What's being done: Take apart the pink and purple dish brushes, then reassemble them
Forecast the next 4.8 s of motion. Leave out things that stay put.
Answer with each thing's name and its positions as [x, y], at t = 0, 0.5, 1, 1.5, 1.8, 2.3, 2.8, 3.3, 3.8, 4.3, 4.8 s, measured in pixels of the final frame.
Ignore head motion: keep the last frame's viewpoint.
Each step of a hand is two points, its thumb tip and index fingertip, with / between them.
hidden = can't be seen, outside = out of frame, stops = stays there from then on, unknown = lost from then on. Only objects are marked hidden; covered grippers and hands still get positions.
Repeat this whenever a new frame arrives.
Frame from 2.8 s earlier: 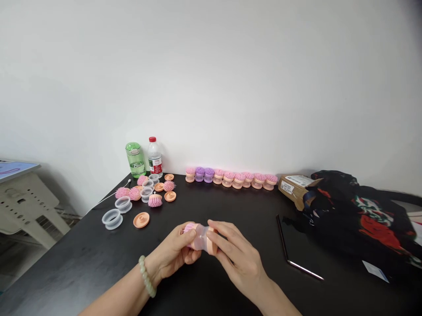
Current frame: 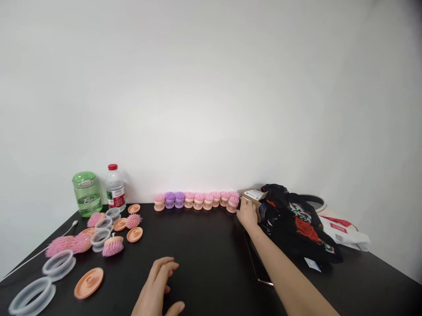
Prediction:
pink bristle brush head: [113, 246] [113, 246] [113, 246] [113, 246] [115, 258] [150, 273] [194, 260] [184, 281] [184, 287] [184, 299] [184, 287]
clear plastic brush body: [101, 240] [101, 240] [101, 240] [101, 240] [101, 240] [102, 240] [154, 258] [168, 285] [168, 293] [168, 303] [169, 293]
peach round brush cap: [134, 234] [134, 234] [134, 236] [140, 247] [141, 246] stops
right hand: [237, 206]/[239, 201] [196, 234]/[192, 231] [134, 240]/[133, 236] [145, 260]/[133, 244] [127, 258]/[110, 265] [155, 275]/[151, 263] [195, 265]/[194, 240] [186, 288]/[185, 258] [185, 296]/[186, 261] [188, 311]/[183, 276] [185, 297]/[184, 264]

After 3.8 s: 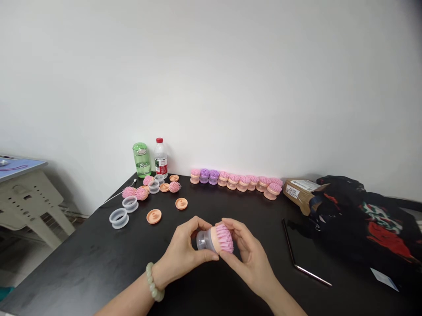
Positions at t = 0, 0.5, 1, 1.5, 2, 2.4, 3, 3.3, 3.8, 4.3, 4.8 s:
pink bristle brush head: [222, 239] [223, 246] [221, 239] [226, 236] [225, 235] [225, 236] [221, 237] [214, 243] [206, 253] [185, 225] [202, 231]
clear plastic brush body: [205, 241] [206, 247] [205, 241] [212, 238] [212, 236] [211, 238] [207, 239] [206, 243] [228, 261] [208, 225] [215, 233]
peach round brush cap: [181, 204] [181, 204] [181, 204] [181, 204] [181, 204] [181, 204] [181, 204] [181, 204] [181, 204] [200, 216] [228, 235]
left hand: [223, 257]/[213, 233] [223, 260]/[215, 241] [226, 264]/[211, 234] [212, 231]/[208, 232] [206, 222]/[209, 236] [213, 233]/[213, 230] [214, 252]/[207, 232] [221, 258]/[214, 232] [224, 276]/[215, 240] [206, 235]/[195, 213] [216, 242]/[207, 224]
right hand: [221, 247]/[222, 223] [223, 257]/[219, 232] [219, 248]/[220, 225] [224, 242]/[224, 219] [224, 239]/[222, 223] [223, 239]/[222, 224] [219, 240]/[216, 225] [217, 244]/[216, 226] [195, 216]/[195, 205] [197, 215]/[193, 209] [227, 247]/[222, 222]

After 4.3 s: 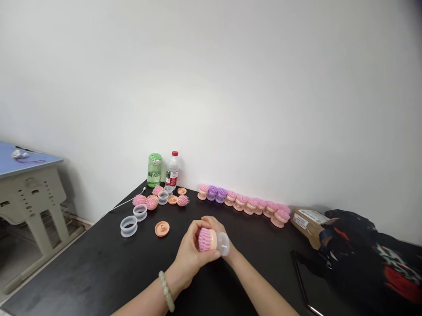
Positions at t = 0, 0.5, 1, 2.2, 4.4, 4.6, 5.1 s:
pink bristle brush head: [207, 241] [217, 249] [222, 256] [225, 258] [273, 209] [275, 214] [275, 214]
clear plastic brush body: [222, 244] [229, 255] [232, 264] [234, 265] [270, 215] [272, 219] [272, 219]
peach round brush cap: [209, 235] [239, 259] [237, 268] [242, 268] [267, 218] [270, 223] [270, 223]
left hand: [224, 254]/[210, 230] [231, 264]/[220, 243] [238, 274]/[226, 251] [241, 285]/[229, 255] [213, 270]/[224, 243] [218, 276]/[227, 245] [164, 216]/[160, 201]
right hand: [207, 233]/[203, 225] [239, 272]/[234, 243] [236, 286]/[233, 252] [237, 277]/[238, 270] [268, 215]/[273, 213] [257, 230]/[259, 224] [228, 260]/[228, 248]

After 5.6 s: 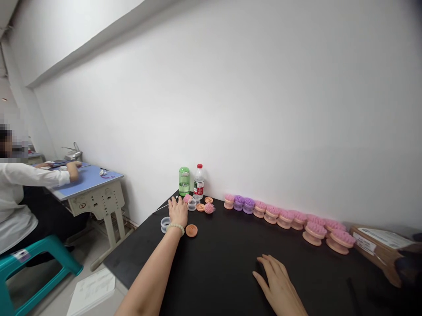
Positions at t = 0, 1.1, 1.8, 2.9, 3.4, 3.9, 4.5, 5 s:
pink bristle brush head: hidden [251, 274] [267, 260] [269, 289] [270, 284] [271, 279] stops
clear plastic brush body: hidden [174, 215] [234, 252] [249, 270] [251, 264] [254, 261] [255, 262] [256, 264]
left hand: [189, 209]/[187, 201] [192, 231]/[192, 214] [232, 265]/[233, 243] [264, 285]/[259, 281] [266, 290]/[253, 261] [258, 265]/[252, 261] [255, 260]/[252, 266] [255, 263]/[254, 260]
right hand: [256, 270]/[257, 261] [252, 277]/[248, 257] [263, 260]/[265, 249] [263, 301]/[267, 274] [257, 286]/[258, 260] [260, 279]/[260, 258] [261, 277]/[262, 258] [263, 275]/[264, 258]

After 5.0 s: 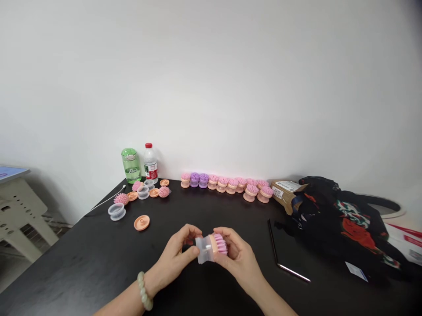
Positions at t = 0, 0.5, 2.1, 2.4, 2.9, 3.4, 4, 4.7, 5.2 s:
pink bristle brush head: [218, 246] [213, 243] [178, 260] [178, 237] [189, 240] stops
clear plastic brush body: [204, 249] [200, 251] [201, 273] [195, 240] [202, 244] [201, 246] [200, 248] [201, 244] [202, 243]
peach round brush cap: [142, 222] [142, 222] [142, 226] [163, 233] [210, 246] [209, 249] [209, 250] [209, 245] [209, 244]
left hand: [204, 248]/[204, 240] [212, 268]/[198, 244] outside/[195, 254] [198, 252]/[190, 227] [206, 255]/[195, 232] [205, 255]/[195, 237] [206, 251]/[197, 243] [207, 262]/[194, 234] [207, 260]/[194, 234]
right hand: [212, 254]/[213, 234] [211, 255]/[211, 228] [137, 237]/[134, 221] [196, 233]/[191, 215] [209, 261]/[206, 230] [204, 260]/[207, 237] [204, 265]/[206, 236] [210, 254]/[206, 229] [214, 248]/[210, 225]

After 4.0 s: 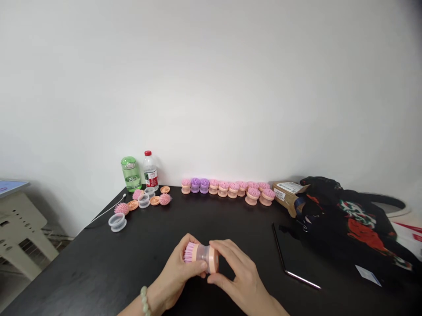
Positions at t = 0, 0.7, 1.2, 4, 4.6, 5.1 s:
pink bristle brush head: [191, 254] [191, 253] [191, 251] [244, 191] stops
clear plastic brush body: [204, 258] [205, 254] [205, 253] [242, 197] stops
peach round brush cap: [213, 260] [213, 256] [213, 255] [241, 200] stops
left hand: [210, 261]/[200, 253] [211, 273]/[197, 243] [211, 271]/[197, 244] [197, 265]/[207, 238] [190, 249]/[190, 224] [159, 200]/[156, 194]
right hand: [209, 277]/[209, 245] [215, 264]/[209, 238] [218, 257]/[212, 233] [241, 201]/[245, 198] [220, 227]/[223, 221] [209, 246]/[215, 233]

